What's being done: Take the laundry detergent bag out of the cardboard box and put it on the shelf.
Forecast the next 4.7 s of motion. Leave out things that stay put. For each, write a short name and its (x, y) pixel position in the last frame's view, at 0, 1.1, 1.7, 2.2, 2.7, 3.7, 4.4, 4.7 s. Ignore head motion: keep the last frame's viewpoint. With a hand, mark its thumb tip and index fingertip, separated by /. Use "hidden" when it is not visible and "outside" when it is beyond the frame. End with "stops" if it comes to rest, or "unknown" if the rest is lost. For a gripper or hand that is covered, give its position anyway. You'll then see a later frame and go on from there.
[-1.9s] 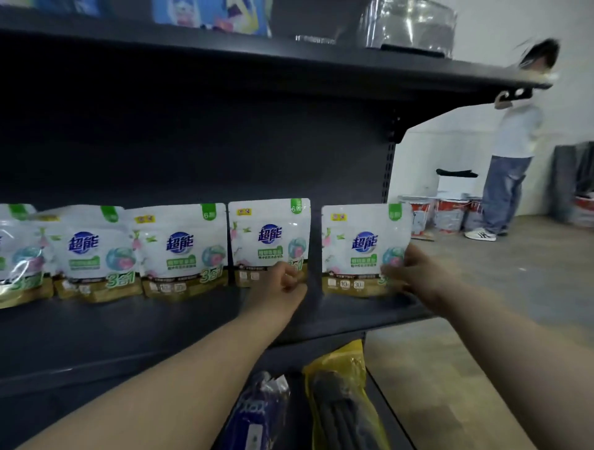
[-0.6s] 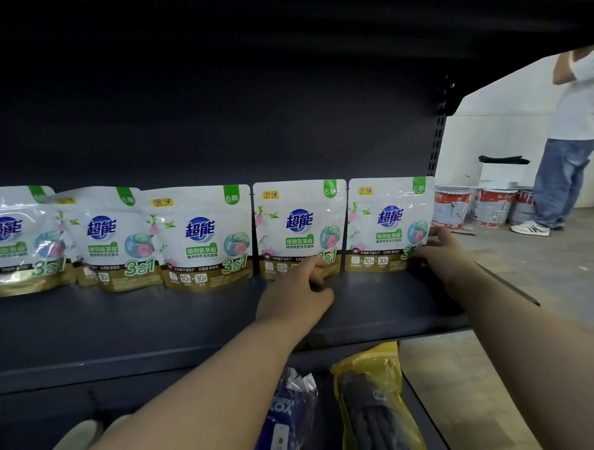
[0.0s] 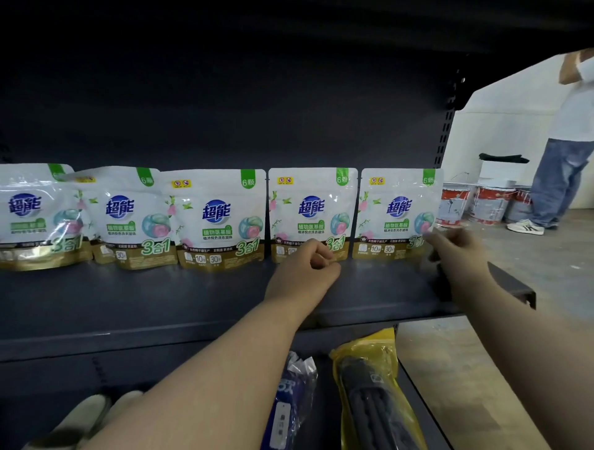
left hand: (338, 263)/(334, 260) outside outside outside outside outside outside outside
right hand: (424, 231)/(432, 241) outside outside outside outside (41, 283)/(36, 258) (15, 291)/(23, 265) (19, 285)/(48, 271)

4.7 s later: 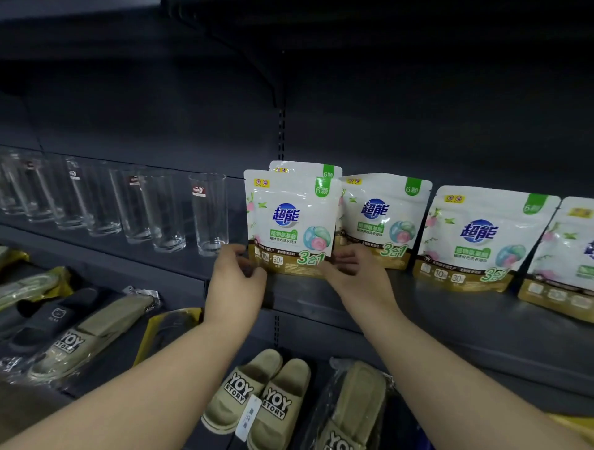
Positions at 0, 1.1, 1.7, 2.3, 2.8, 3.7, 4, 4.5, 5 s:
white and gold detergent bag: (291, 223) hidden hidden hidden (278, 222) stops
white and gold detergent bag: hidden outside outside outside outside (396, 247) stops
left hand: (258, 269)/(250, 250) outside outside outside outside/(365, 425) (349, 286)/(342, 263) (344, 292)/(347, 271) outside outside
right hand: (318, 262)/(332, 255) outside outside outside outside (409, 286)/(410, 252) (407, 289)/(412, 255) outside outside

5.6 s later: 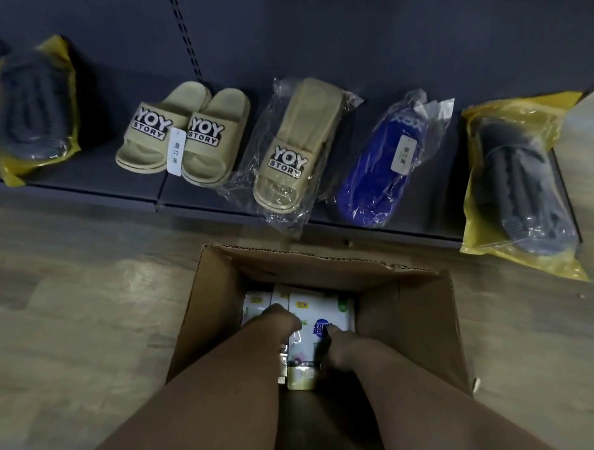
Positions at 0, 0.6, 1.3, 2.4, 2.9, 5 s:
white and gold detergent bag: (316, 336) (303, 335) (395, 70) hidden hidden hidden
left hand: (300, 332)/(292, 333) (308, 326)/(295, 317) (385, 20)/(380, 20) unknown
right hand: (321, 362)/(331, 323) (313, 320)/(331, 305) (437, 101)/(391, 96) outside unknown

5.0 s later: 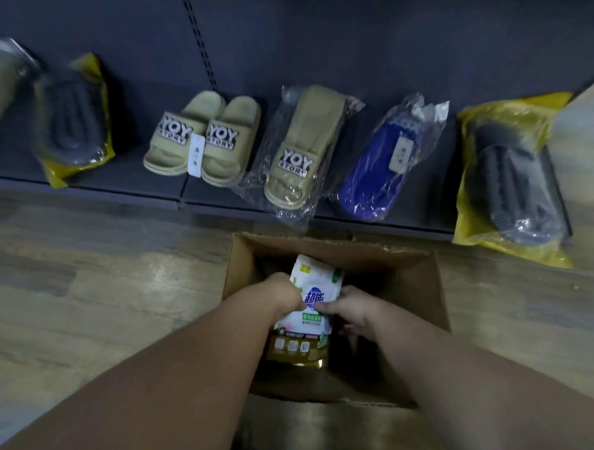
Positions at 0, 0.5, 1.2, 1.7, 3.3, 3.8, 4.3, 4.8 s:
white and gold detergent bag: (306, 311) (335, 135) hidden outside hidden hidden hidden hidden
white and gold detergent bag: hidden (326, 359) hidden hidden (300, 329) (298, 319) (315, 314) (346, 299)
left hand: (309, 309)/(299, 299) (340, 126)/(326, 120) unknown
right hand: (310, 308)/(315, 301) (364, 148)/(353, 135) unknown

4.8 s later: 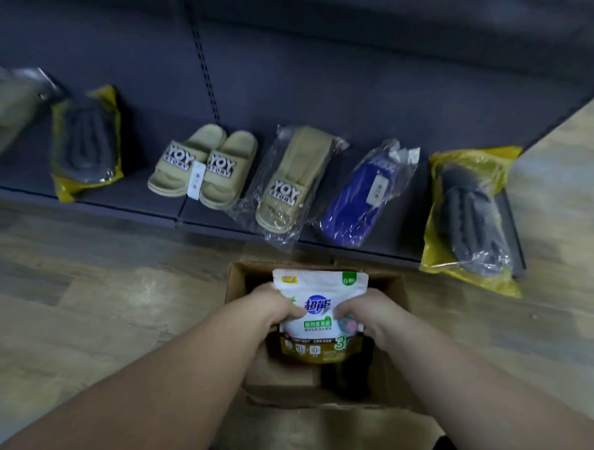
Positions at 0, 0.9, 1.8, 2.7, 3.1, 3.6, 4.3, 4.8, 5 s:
white and gold detergent bag: (318, 314) outside outside outside stops
left hand: (307, 315)/(299, 300) outside outside outside outside outside outside outside outside
right hand: (335, 320)/(333, 312) outside outside outside outside outside outside outside outside

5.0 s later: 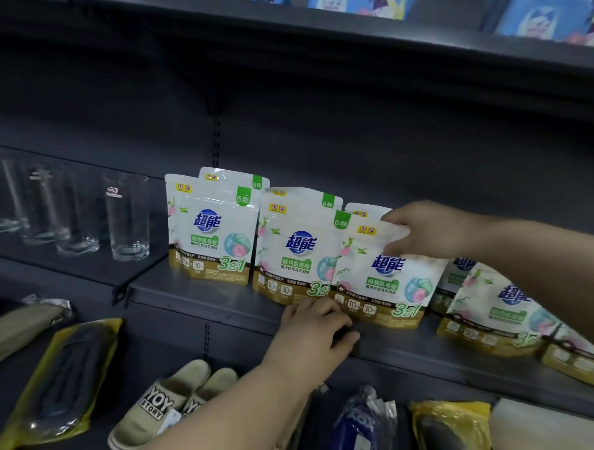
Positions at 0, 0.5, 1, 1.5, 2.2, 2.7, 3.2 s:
white and gold detergent bag: (385, 272) (403, 276) stops
left hand: (357, 332)/(349, 323) (359, 331)/(350, 319) (337, 322)/(328, 321) (339, 324)/(330, 320) (343, 336)/(331, 330) (341, 338)/(325, 327) (342, 341)/(328, 330)
right hand: (381, 249)/(375, 234) (369, 223)/(379, 218) (311, 230)/(314, 223) (386, 215)/(386, 215) (340, 185)/(340, 183) (314, 210)/(311, 207) (315, 212)/(312, 208)

